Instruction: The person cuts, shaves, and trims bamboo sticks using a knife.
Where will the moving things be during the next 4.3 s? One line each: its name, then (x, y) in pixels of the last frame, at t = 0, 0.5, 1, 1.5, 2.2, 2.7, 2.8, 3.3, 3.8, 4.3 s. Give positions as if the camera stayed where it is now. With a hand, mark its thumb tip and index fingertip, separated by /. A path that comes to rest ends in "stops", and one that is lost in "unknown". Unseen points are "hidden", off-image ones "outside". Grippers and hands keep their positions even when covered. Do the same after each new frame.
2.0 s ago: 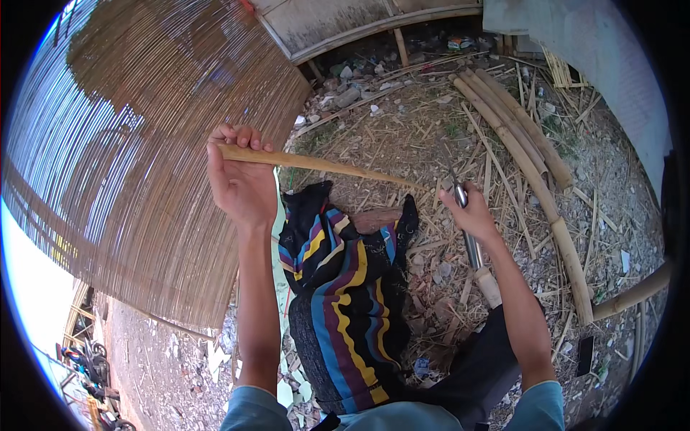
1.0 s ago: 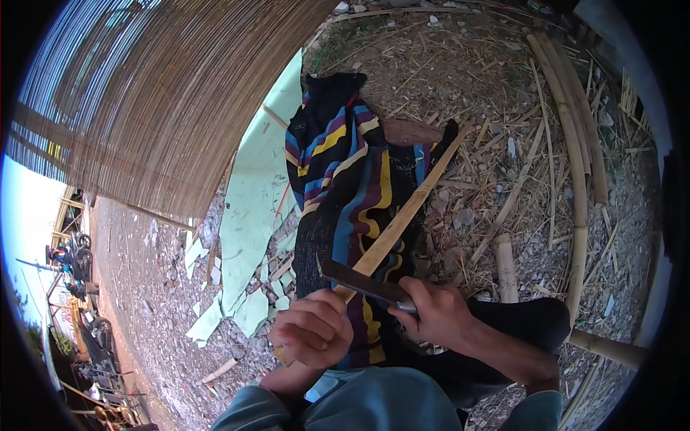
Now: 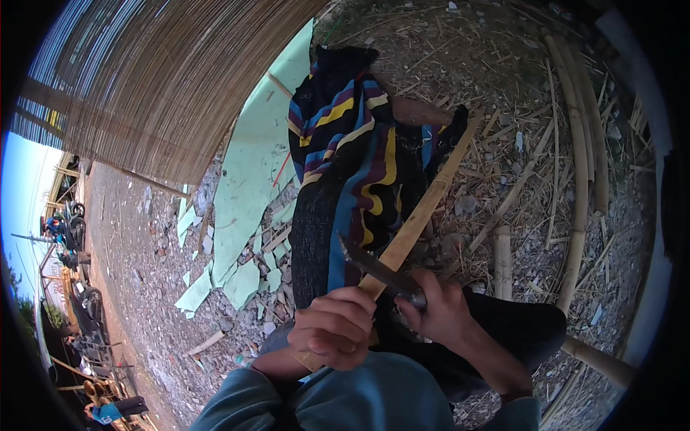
flat bamboo strip: (411, 233) (432, 221) (411, 212) (409, 215) (421, 201) (426, 205) (421, 203) (419, 204) (431, 211) (429, 216)
knife with metal handle: (395, 280) (438, 245) (396, 261) (426, 237) (405, 242) (433, 222) (403, 244) (386, 268) (405, 245) (438, 216)
left hand: (306, 348)/(339, 343) (331, 374)/(359, 343) (265, 312)/(307, 326) (270, 305)/(307, 323) (278, 303)/(303, 318) (306, 317)/(318, 323) (288, 308)/(310, 319) (306, 320)/(313, 317) (347, 360)/(338, 332) (363, 366)/(349, 342)
right hand: (398, 294)/(410, 269) (434, 261)/(445, 248) (400, 282)/(417, 263) (421, 258)/(439, 254) (406, 262)/(425, 252) (431, 235)/(443, 230) (408, 262)/(422, 249) (391, 278)/(405, 263) (417, 252)/(426, 237) (436, 236)/(441, 232)

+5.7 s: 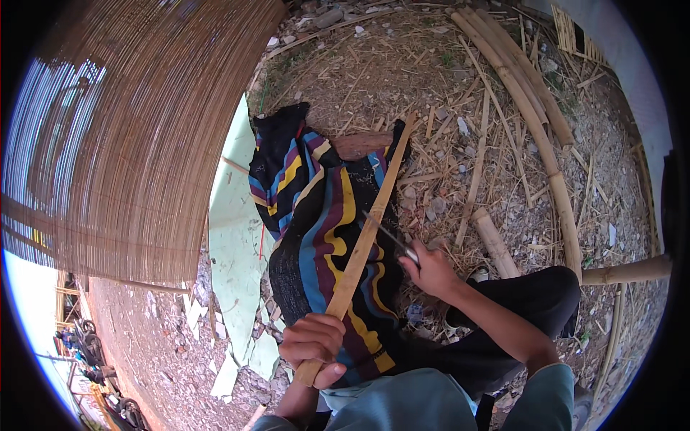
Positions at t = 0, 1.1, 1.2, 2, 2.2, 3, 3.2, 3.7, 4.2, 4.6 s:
flat bamboo strip: (367, 238) (317, 245) (314, 248) (358, 244) (356, 243) (359, 224) (371, 224) (374, 224) (371, 218) (372, 218)
knife with metal handle: (400, 245) (412, 240) (411, 241) (358, 304) (390, 250) (376, 254) (365, 283) (390, 227) (374, 266) (362, 285)
left hand: (346, 370)/(330, 361) (285, 301)/(264, 297) (287, 303)/(273, 300) (306, 345)/(302, 323) (299, 343)/(299, 325) (269, 356)/(291, 370) (284, 368)/(302, 374) (303, 369)/(310, 374) (275, 360)/(297, 369) (273, 355)/(299, 368)
right hand: (402, 259)/(410, 247) (412, 251)/(414, 246) (412, 251)/(412, 251) (377, 310)/(390, 288) (395, 267)/(413, 256) (389, 267)/(404, 254) (378, 288)/(393, 270) (399, 239)/(413, 229) (384, 271)/(397, 255) (374, 291)/(390, 275)

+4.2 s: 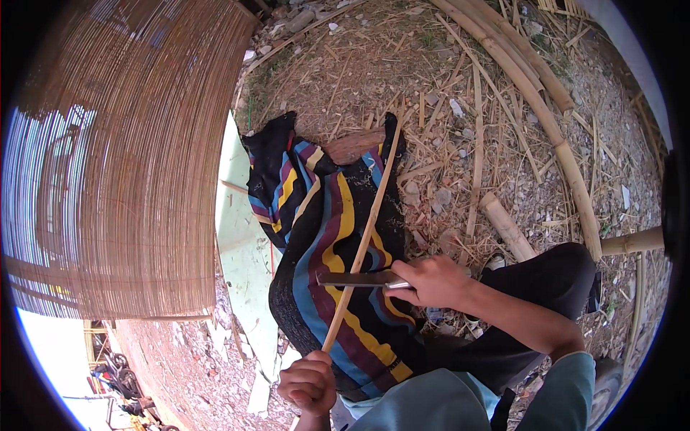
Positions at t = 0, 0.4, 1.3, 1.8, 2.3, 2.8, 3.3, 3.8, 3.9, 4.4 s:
flat bamboo strip: (367, 235) (368, 234) (364, 236) (369, 244) (377, 240) (368, 244) (352, 251) (324, 253) (320, 251) (200, 266)
knife with metal handle: (381, 280) (370, 302) (365, 307) (396, 256) (410, 216) (425, 199) (391, 260) (363, 268) (369, 255) (387, 223)
left hand: (285, 393)/(311, 395) (284, 388)/(314, 394) (277, 382)/(306, 389) (307, 402)/(327, 397) (311, 400)/(330, 396) (302, 393)/(324, 394) (274, 391)/(307, 364) (291, 325)/(269, 327) (283, 323)/(263, 322) (110, 335)/(104, 311)
right hand: (391, 285)/(403, 264) (383, 307)/(398, 287) (378, 319)/(396, 299) (404, 274)/(423, 261) (413, 235)/(427, 225) (424, 213)/(437, 207) (403, 278)/(411, 260) (380, 287)/(383, 262) (382, 276)/(384, 255) (397, 243)/(395, 240)

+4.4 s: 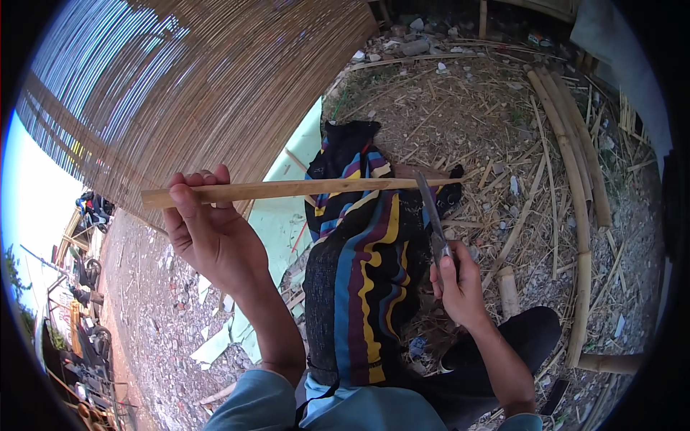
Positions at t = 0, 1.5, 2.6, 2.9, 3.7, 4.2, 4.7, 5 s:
flat bamboo strip: (318, 186) (276, 60) outside outside (406, 23) (400, 51) (374, 81) (344, 104)
knife with metal handle: (439, 237) (449, 231) (443, 234) (446, 234) (465, 223) (465, 241) (478, 218) (465, 254)
left hand: (186, 196)/(196, 174) outside/(251, 16) outside outside outside outside (356, 66)/(341, 57) (342, 92)/(336, 94)
right hand: (441, 254)/(437, 253) (445, 239)/(449, 230) (441, 249)/(450, 235) (445, 247)/(455, 232) (462, 227)/(456, 228) (471, 225)/(467, 229) (473, 235)/(468, 235) (466, 248)/(460, 253)

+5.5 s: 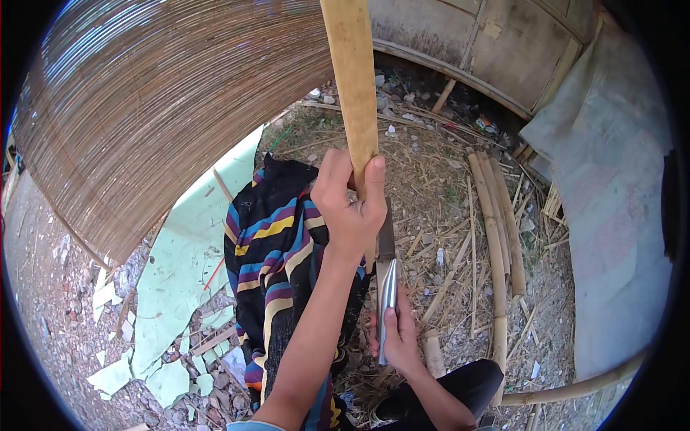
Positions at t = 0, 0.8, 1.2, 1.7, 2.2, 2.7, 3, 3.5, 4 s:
flat bamboo strip: (367, 178) (312, 192) (338, 198) (343, 199) (337, 192) (329, 196) (340, 202) (341, 202) (344, 195)
knife with metal handle: (386, 275) (361, 279) (345, 268) (341, 266) (378, 301) (344, 271) (368, 280) (364, 287) (362, 274)
left hand: (377, 155)/(367, 157) (307, 177)/(321, 185) (322, 168)/(330, 181) (321, 162)/(327, 177) (324, 160)/(329, 175) (302, 156)/(311, 175) (316, 159)/(321, 180) (313, 142)/(315, 166) (320, 135)/(322, 160)
right hand: (385, 309)/(395, 280) (354, 307)/(361, 307) (343, 304)/(352, 301) (338, 302)/(347, 297) (373, 312)/(373, 317) (342, 302)/(349, 301) (365, 296)/(365, 303) (357, 300)/(361, 304) (350, 292)/(354, 293)

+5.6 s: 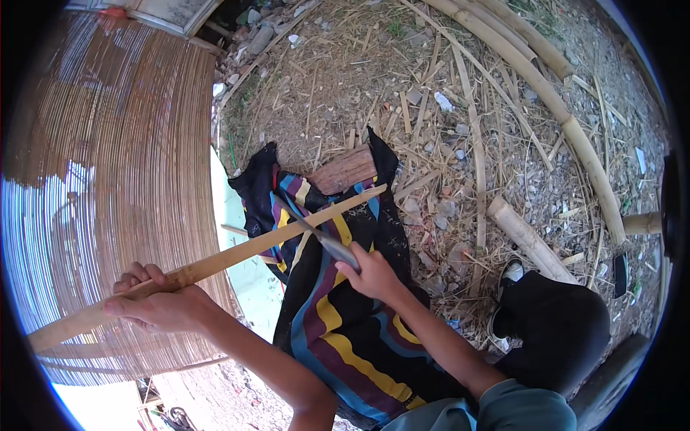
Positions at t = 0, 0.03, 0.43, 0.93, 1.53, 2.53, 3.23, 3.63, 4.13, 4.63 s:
flat bamboo strip: (216, 263) (216, 262) (216, 263) (191, 280) (198, 287) (192, 280) (195, 276) (192, 271) (194, 259) (186, 239)
knife with metal handle: (326, 240) (336, 232) (403, 220) (305, 239) (392, 242) (361, 243) (422, 208) (352, 296) (392, 205) (447, 179)
left hand: (101, 308)/(131, 283) (100, 310)/(130, 284) (100, 310)/(129, 286) (103, 317)/(110, 285) (162, 267)/(190, 276) (146, 279)/(192, 274) (142, 280)/(188, 281) (140, 269)/(186, 267) (147, 254)/(162, 231) (150, 249)/(149, 215)
right hand: (343, 257)/(354, 251) (353, 249)/(363, 244) (401, 236)/(406, 243) (326, 275)/(333, 268) (395, 258)/(405, 256) (383, 272)/(391, 262) (418, 228)/(428, 230) (375, 307)/(389, 292) (418, 279)/(429, 239) (450, 217)/(447, 196)

